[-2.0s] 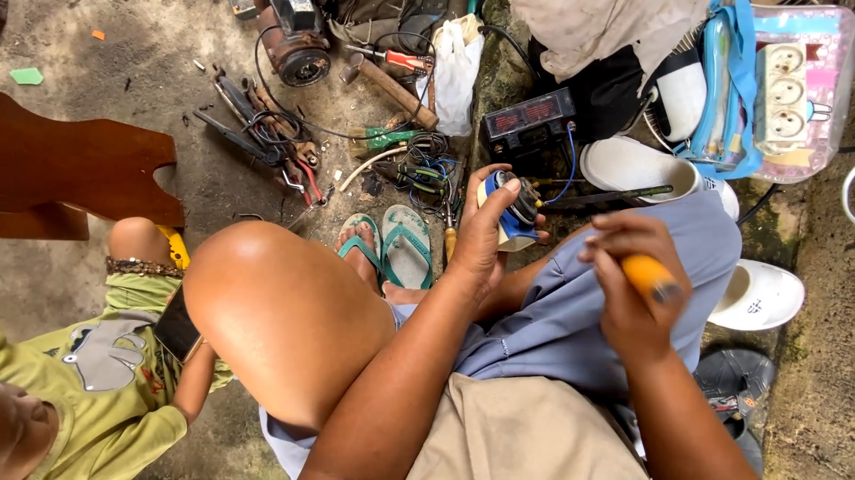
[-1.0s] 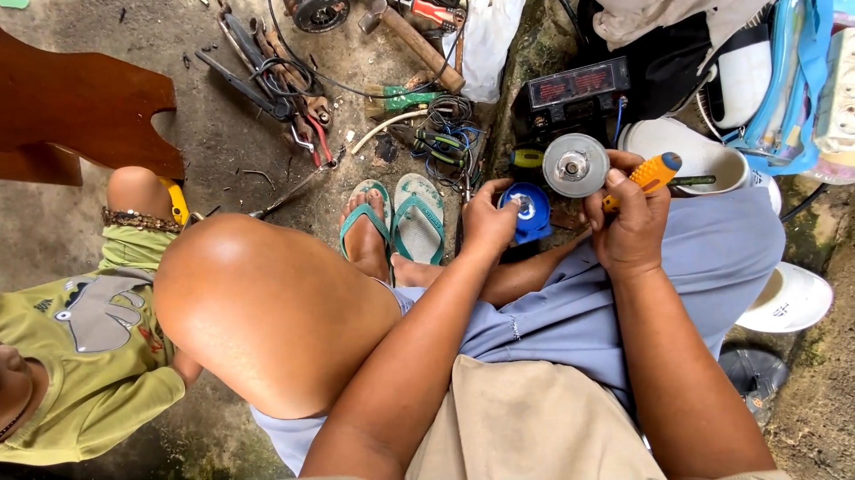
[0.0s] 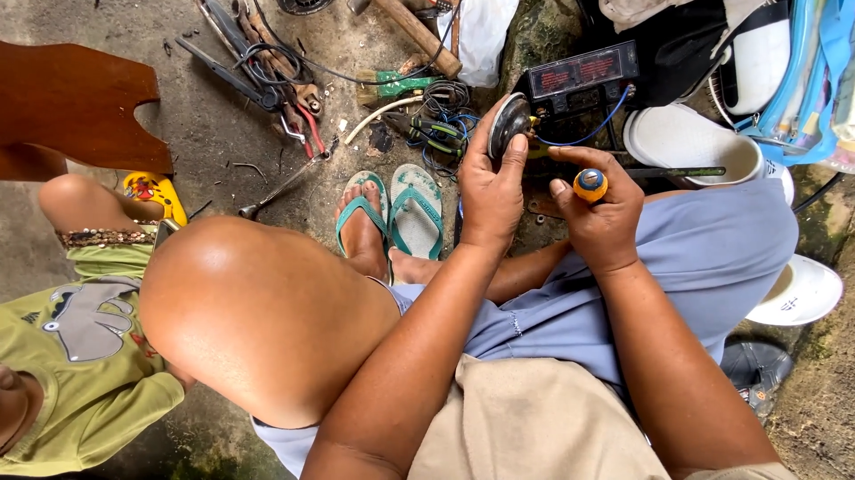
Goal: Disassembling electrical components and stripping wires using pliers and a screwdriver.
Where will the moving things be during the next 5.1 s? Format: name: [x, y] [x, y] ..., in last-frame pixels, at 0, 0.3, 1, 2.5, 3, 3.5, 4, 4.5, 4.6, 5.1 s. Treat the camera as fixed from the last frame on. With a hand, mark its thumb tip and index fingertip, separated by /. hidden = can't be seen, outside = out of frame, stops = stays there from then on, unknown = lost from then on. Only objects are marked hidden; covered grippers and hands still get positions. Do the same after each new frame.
round metal electric horn: [509, 129] [508, 123] [509, 122] [510, 123] [509, 123] [510, 125] [546, 130] [632, 164] [635, 166] [611, 192]
orange-handled screwdriver: [590, 187] [587, 187] [582, 187] [579, 188] [578, 188] [578, 189] [612, 185] [693, 196] [696, 196] [685, 190]
left hand: [518, 135]/[505, 98] [518, 132]/[504, 95] [520, 130]/[506, 93] [522, 134]/[507, 95] [524, 134]/[506, 94] [521, 135]/[506, 95] [551, 151]/[546, 100] [611, 207]/[645, 131] [618, 213]/[644, 130] [574, 198]/[564, 177]
right hand: [555, 179]/[559, 154] [551, 179]/[556, 156] [549, 180]/[553, 159] [546, 183]/[550, 161] [544, 183]/[549, 160] [545, 184]/[549, 162] [568, 181]/[572, 158] [648, 195]/[658, 155] [652, 199]/[661, 161] [645, 191]/[644, 180]

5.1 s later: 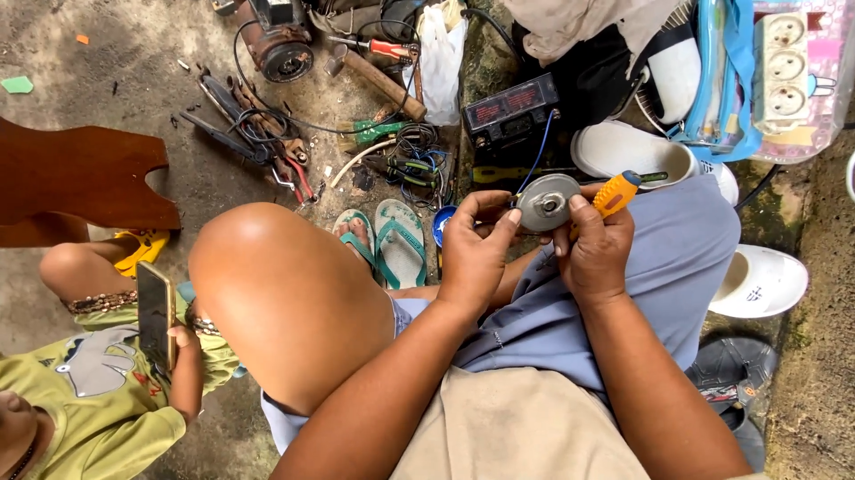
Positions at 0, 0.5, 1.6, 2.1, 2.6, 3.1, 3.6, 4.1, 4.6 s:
round metal electric horn: [549, 203] [533, 194] [503, 195] [498, 201] [497, 203] [495, 204] [493, 204] [495, 208] [501, 208]
orange-handled screwdriver: [613, 195] [594, 195] [537, 221] [524, 236] [539, 226] [547, 214] stops
left hand: [515, 212]/[506, 194] [516, 202]/[497, 173] [484, 186]/[482, 161] [474, 193]/[488, 156] [475, 194]/[490, 160] [469, 191]/[484, 159] [471, 189]/[482, 156] [476, 190]/[489, 159] [489, 193]/[498, 161]
right hand: [578, 199]/[578, 189] [561, 198]/[565, 196] [510, 214]/[526, 219] [499, 230]/[514, 233] [511, 227]/[517, 225] [519, 220]/[522, 215] [518, 216]/[520, 215] [520, 213]/[523, 205] [521, 206]/[521, 203]

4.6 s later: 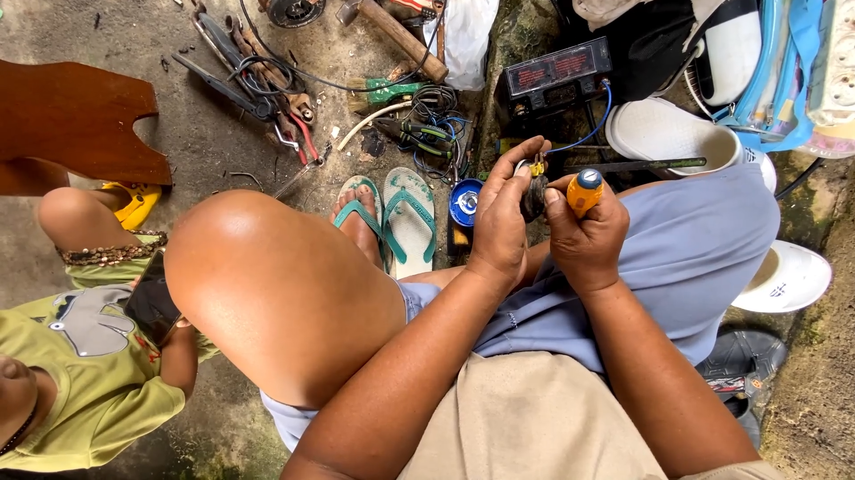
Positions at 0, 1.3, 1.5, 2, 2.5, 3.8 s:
round metal electric horn: [533, 191] [520, 182] [524, 180] [525, 182] [524, 182] [518, 179]
orange-handled screwdriver: [584, 193] [571, 176] [581, 174] [593, 173] [584, 172] [678, 228]
left hand: [522, 173]/[535, 138] [493, 158]/[517, 130] [495, 157]/[521, 129] [490, 161]/[518, 134] [492, 159]/[511, 134] [479, 153]/[511, 135]
right hand: [556, 190]/[556, 186] [527, 202]/[548, 179] [534, 195]/[557, 170] [551, 193]/[566, 168] [551, 188]/[561, 169] [646, 227]/[663, 197]

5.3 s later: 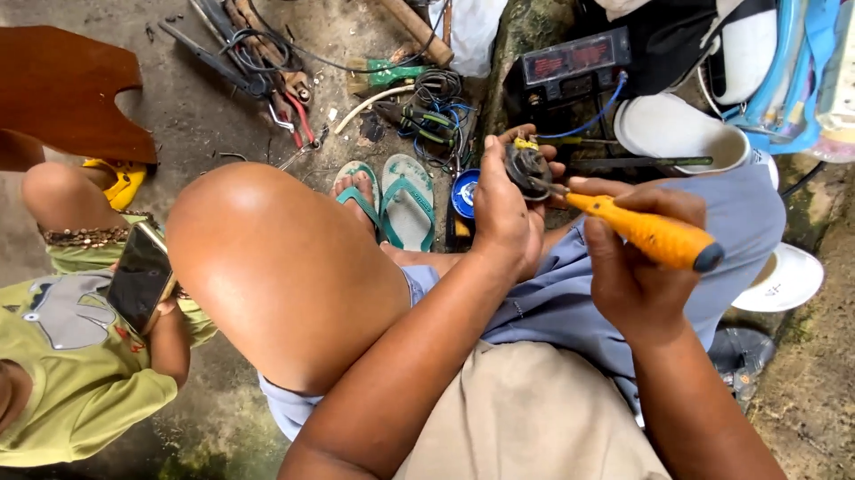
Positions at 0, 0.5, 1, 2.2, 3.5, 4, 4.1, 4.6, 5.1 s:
round metal electric horn: [528, 169] [518, 145] [535, 151] [532, 146] [574, 157] [583, 164] [584, 162] [582, 163] [578, 149]
orange-handled screwdriver: [641, 231] [554, 204] hidden hidden [598, 197] stops
black and green pliers: [419, 121] [419, 121] [390, 120] [451, 194] [636, 232] [624, 243] [618, 246] [620, 241] [619, 230]
left hand: [488, 141]/[525, 126] [513, 134]/[525, 105] [520, 125]/[545, 108] [503, 128]/[540, 93] [547, 117]/[594, 119] [564, 128]/[608, 129] [566, 131]/[610, 130] [564, 128]/[610, 130] [553, 116]/[596, 119]
right hand: [588, 222]/[632, 204] [567, 188]/[570, 177] [405, 157]/[408, 154] [506, 251]/[489, 231] [663, 287]/[671, 259] [634, 290]/[649, 294] [625, 290]/[639, 293] [622, 283]/[642, 294] [626, 267]/[633, 256]

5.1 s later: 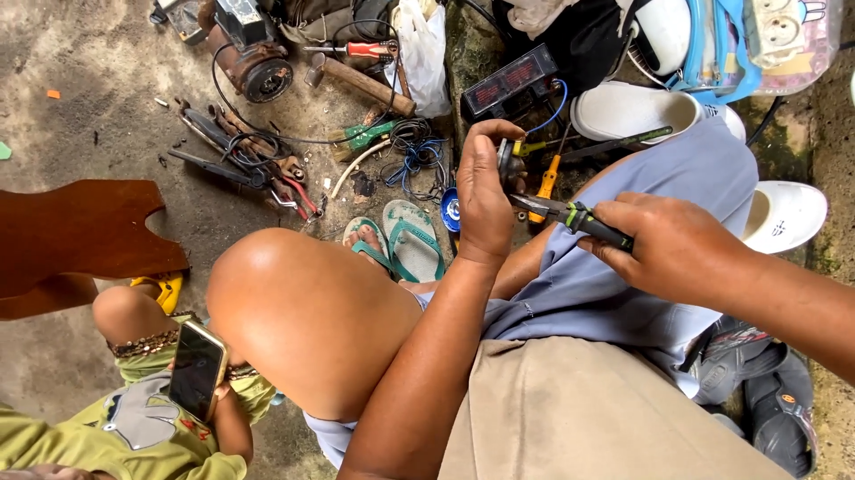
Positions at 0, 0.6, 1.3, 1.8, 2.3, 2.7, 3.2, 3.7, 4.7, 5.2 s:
round metal electric horn: [510, 161] [493, 167] [491, 171] [495, 176] [479, 176] [485, 170] stops
black and green pliers: [576, 217] [577, 209] [578, 208] [582, 217] [594, 183] [583, 189] [570, 194] stops
left hand: [480, 142]/[518, 133] [445, 147]/[486, 132] [442, 150]/[486, 136] [447, 155]/[480, 142] [448, 156]/[469, 141] [449, 147]/[475, 145] stops
right hand: [594, 248]/[598, 236] [624, 246]/[625, 226] [618, 233]/[624, 220] [591, 239]/[608, 234] [595, 219]/[612, 213] [585, 215]/[605, 210] [577, 215]/[597, 211] stops

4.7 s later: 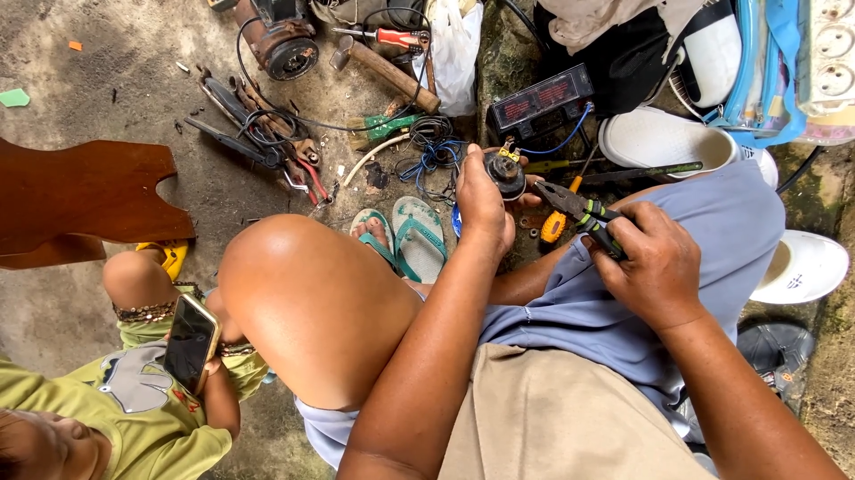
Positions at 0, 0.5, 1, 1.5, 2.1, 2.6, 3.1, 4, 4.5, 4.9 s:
left hand: [469, 150]/[496, 149] [471, 150]/[498, 146] [473, 149]/[500, 146] [474, 149]/[502, 147] [473, 149]/[502, 147] [472, 149]/[501, 146] [469, 149]/[496, 147] [466, 144]/[489, 149] [475, 146]/[479, 143] [516, 163]/[480, 138]

